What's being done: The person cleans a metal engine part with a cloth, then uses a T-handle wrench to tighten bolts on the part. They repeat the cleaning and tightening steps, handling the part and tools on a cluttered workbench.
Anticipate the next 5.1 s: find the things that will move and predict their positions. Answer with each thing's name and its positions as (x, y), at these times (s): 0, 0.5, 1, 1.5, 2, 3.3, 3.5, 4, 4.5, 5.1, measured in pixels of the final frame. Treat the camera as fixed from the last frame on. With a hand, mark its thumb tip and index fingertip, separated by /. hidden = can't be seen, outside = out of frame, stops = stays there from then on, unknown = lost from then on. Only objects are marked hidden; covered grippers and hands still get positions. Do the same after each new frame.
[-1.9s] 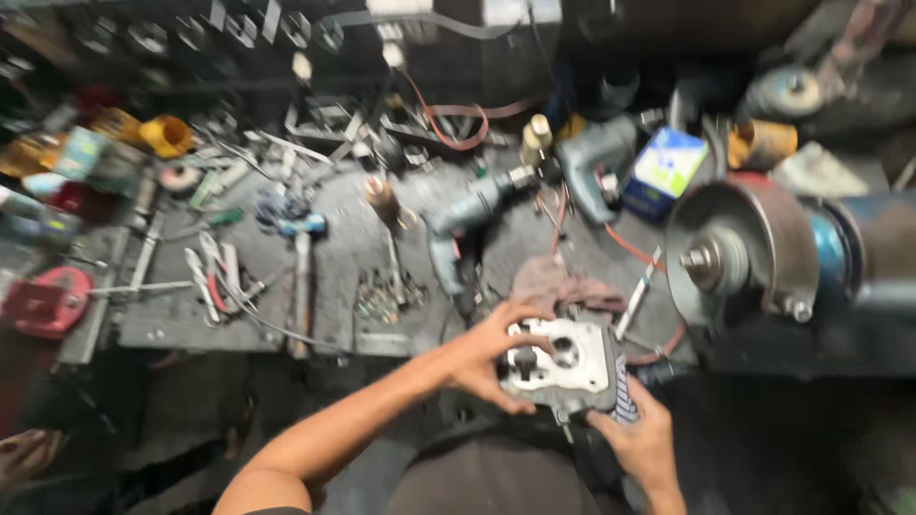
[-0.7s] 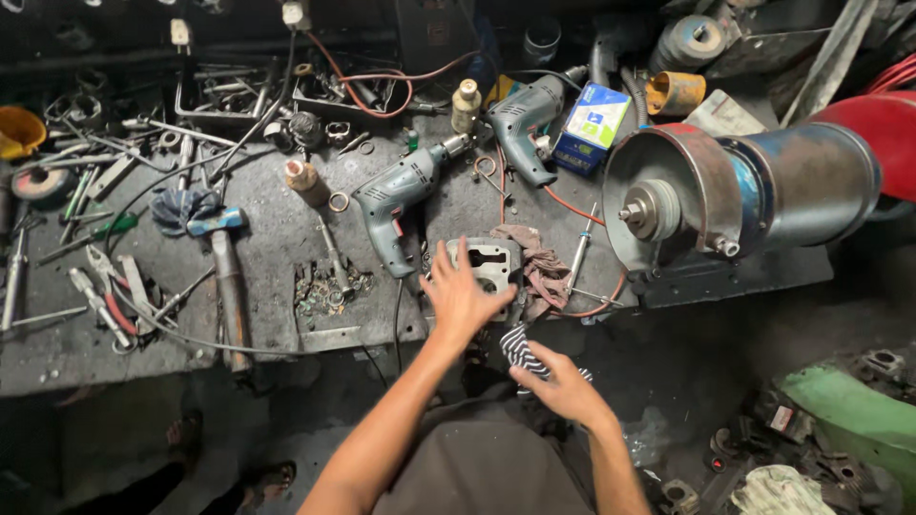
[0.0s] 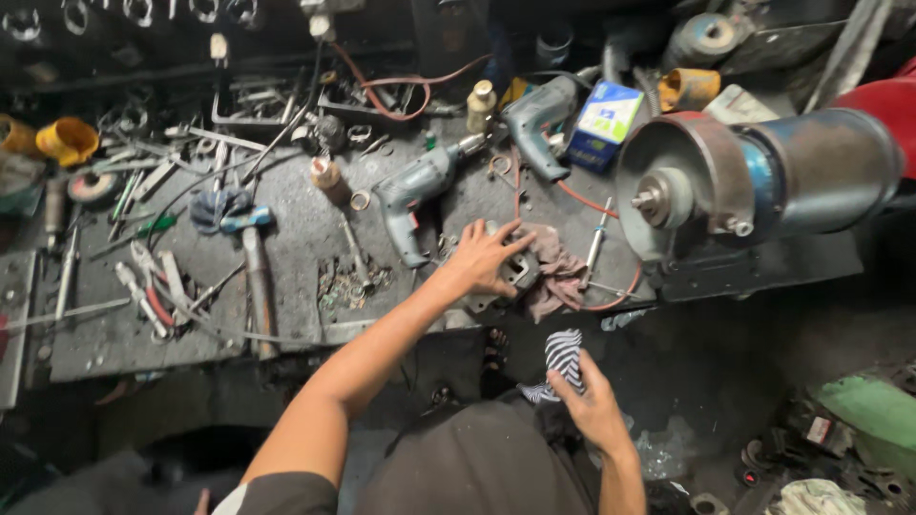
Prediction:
black and white striped cloth: (563, 360) (460, 396) hidden hidden hidden hidden hidden hidden hidden hidden
T-handle wrench with blue band: (594, 249) (594, 249) (594, 249) (594, 249) (594, 249) (639, 282) (639, 309) (709, 372) (587, 364) (574, 342)
left hand: (510, 297)/(534, 235) (441, 384)/(466, 384) (287, 390)/(302, 378) (317, 338)/(329, 331) (346, 328)/(354, 325) (369, 382)/(360, 379) (413, 402)/(403, 409) (464, 351)/(456, 328) (505, 325)/(489, 292) (513, 309)/(483, 235)
right hand: (551, 372)/(556, 348) (456, 426)/(449, 390) (457, 461)/(452, 427) (459, 439)/(454, 414) (543, 298)/(545, 288) (616, 302)/(643, 271) (633, 327)/(646, 298) (775, 394)/(702, 365) (673, 375)/(578, 347) (584, 359)/(568, 340)

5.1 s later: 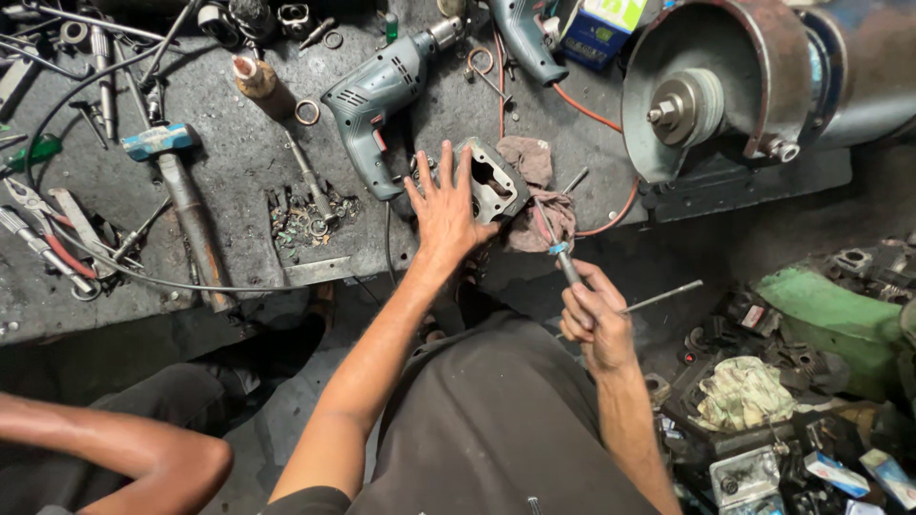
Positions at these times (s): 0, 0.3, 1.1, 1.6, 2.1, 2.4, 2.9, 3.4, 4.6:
metal engine cylinder head: (479, 186) (483, 190) (465, 207) (458, 203) (458, 203) (460, 201) (474, 207) (457, 183) (454, 171)
T-handle wrench with blue band: (570, 269) (577, 262) (481, 242) (464, 228) (460, 230) (460, 228) (459, 229) (442, 204) (450, 195)
gray electric drill with red trigger: (375, 89) (375, 89) (375, 89) (375, 91) (360, 71) stops
left hand: (498, 232)/(463, 148) (489, 237)/(469, 155) (465, 265)/(405, 216) (388, 181)/(338, 168) (346, 147)/(329, 120) (414, 196)/(415, 177) (431, 194)/(441, 169) (413, 153)/(417, 116) (431, 120)/(427, 110)
right hand: (580, 287)/(561, 266) (579, 288)/(575, 264) (497, 265)/(480, 234) (478, 251)/(472, 239) (468, 263)/(466, 245) (465, 261)/(466, 246) (479, 268)/(472, 251) (456, 245)/(445, 224) (476, 191)/(471, 186)

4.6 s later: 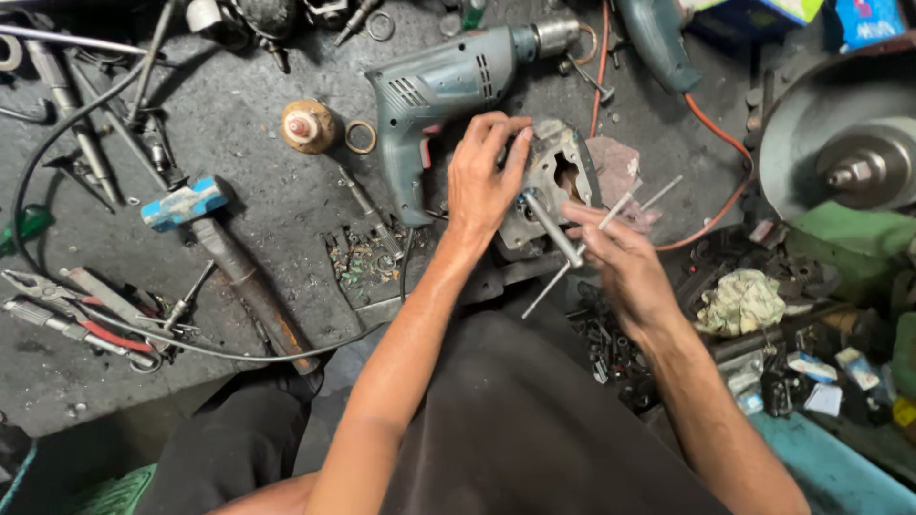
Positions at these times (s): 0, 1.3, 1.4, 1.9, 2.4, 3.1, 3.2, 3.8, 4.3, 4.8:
T-handle wrench with blue band: (551, 229) (556, 226) (541, 214) (554, 237) (540, 210) (557, 236) (555, 232) (549, 231) (553, 226) (550, 234)
left hand: (526, 137)/(522, 123) (530, 137)/(520, 135) (530, 136)/(520, 134) (532, 146)/(522, 141) (532, 137)/(521, 136) (534, 142)/(523, 138) (534, 140)/(523, 138) (537, 154)/(526, 153) (534, 140)/(521, 143) (538, 150)/(528, 150)
right hand: (585, 226)/(567, 208) (628, 261)/(620, 202) (578, 281)/(559, 210) (558, 239)/(543, 234) (576, 283)/(552, 208) (567, 244)/(551, 219) (627, 246)/(648, 194) (544, 255)/(555, 218) (597, 275)/(583, 223) (550, 262)/(550, 244)

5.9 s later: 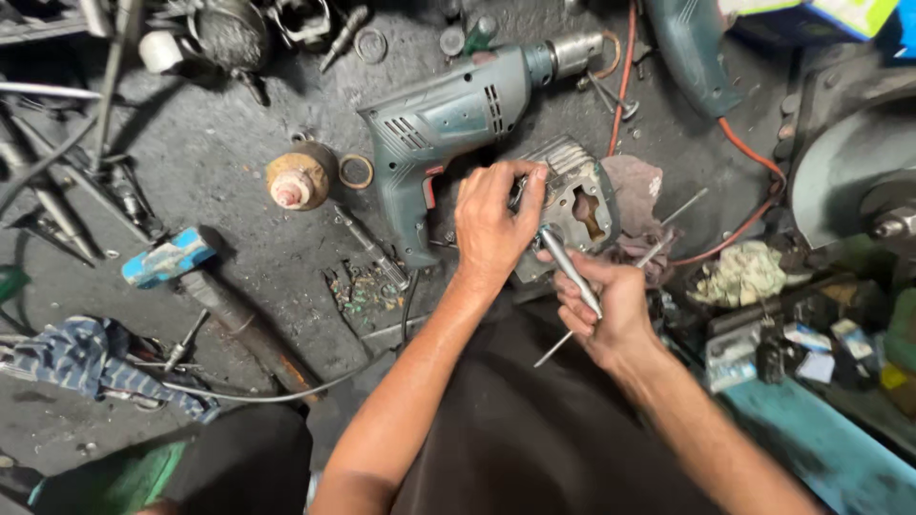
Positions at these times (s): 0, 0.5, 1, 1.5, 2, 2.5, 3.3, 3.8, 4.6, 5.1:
metal engine cylinder head: (567, 207) (565, 214) (566, 211) (557, 214) (543, 202) (530, 202) (546, 208) (567, 195) (553, 181) (574, 161)
T-handle wrench with blue band: (570, 272) (556, 247) (571, 270) (624, 345) (688, 287) (708, 178) (740, 183) hidden hidden hidden
crumpled pink rag: (647, 248) (647, 248) (647, 248) (647, 248) (647, 248) (647, 248) (654, 270) (558, 214) (575, 133) (569, 151)
left hand: (542, 173)/(530, 175) (541, 162)/(527, 163) (544, 177)/(533, 177) (533, 153)/(513, 152) (523, 141)/(501, 137) (509, 140)/(490, 142) (523, 150)/(504, 148) (553, 132)/(532, 118) (564, 105)/(546, 86) (563, 106)/(546, 82)
right hand: (565, 275)/(548, 251) (579, 309)/(564, 240) (582, 253)/(546, 261) (697, 412)/(652, 364) (643, 319)/(638, 322) (700, 198)/(720, 174) (635, 260)/(646, 237) (568, 223)/(564, 192) (562, 125)/(565, 99) (558, 139)/(562, 116)

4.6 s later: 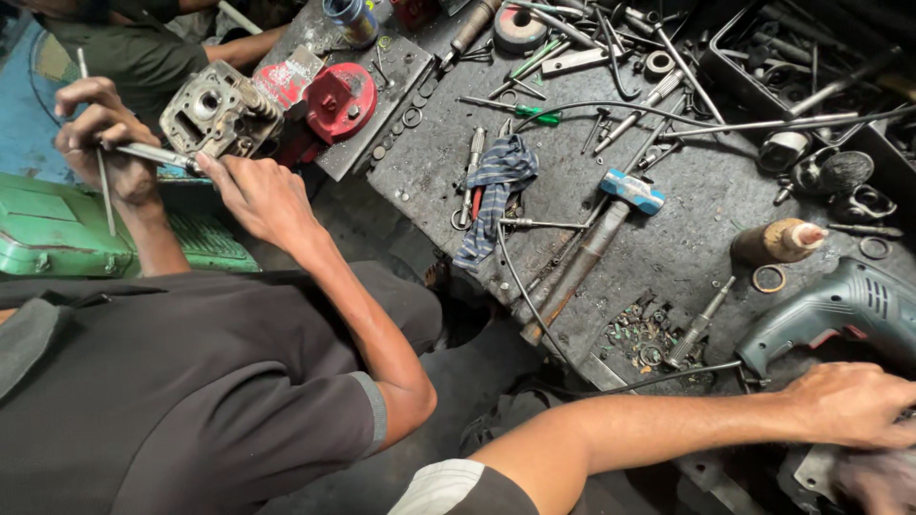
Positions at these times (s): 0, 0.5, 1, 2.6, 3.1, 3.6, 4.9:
metal engine cylinder head: (844, 472) (892, 481) (873, 482) (855, 441) (861, 451) (846, 438) (801, 499)
crumpled pink rag: (873, 475) (858, 477) hidden hidden hidden hidden outside
left hand: outside outside outside/(913, 400) outside/(895, 387) (900, 421)/(882, 400) (762, 481)/(775, 452) (733, 436)/(741, 428)
right hand: (861, 457)/(882, 447) (851, 459)/(872, 452) (827, 489)/(830, 480) (782, 425)/(780, 411) (844, 431)/(844, 421) (861, 399)/(868, 395) outside

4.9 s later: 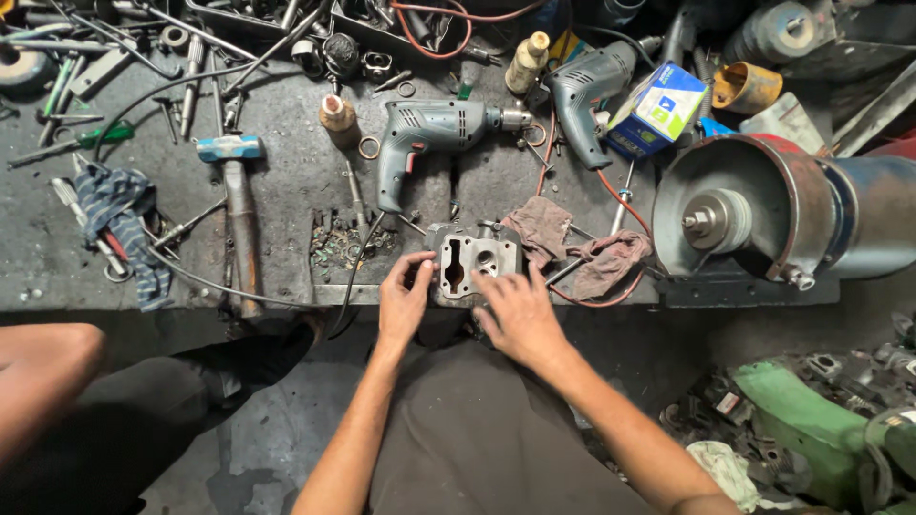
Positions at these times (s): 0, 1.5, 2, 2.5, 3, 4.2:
metal engine cylinder head: (475, 266) (472, 268) (468, 269) (466, 230) (491, 205) (488, 202)
left hand: (429, 263)/(433, 255) (447, 329)/(446, 335) (477, 328)/(478, 334) (483, 261)/(483, 275) (496, 238)/(485, 167) (482, 237)/(484, 168)
right hand: (483, 308)/(483, 272) (507, 259)/(517, 237) (486, 269)/(497, 263) (481, 199)/(484, 193) (472, 143)/(468, 153) (495, 142)/(482, 149)

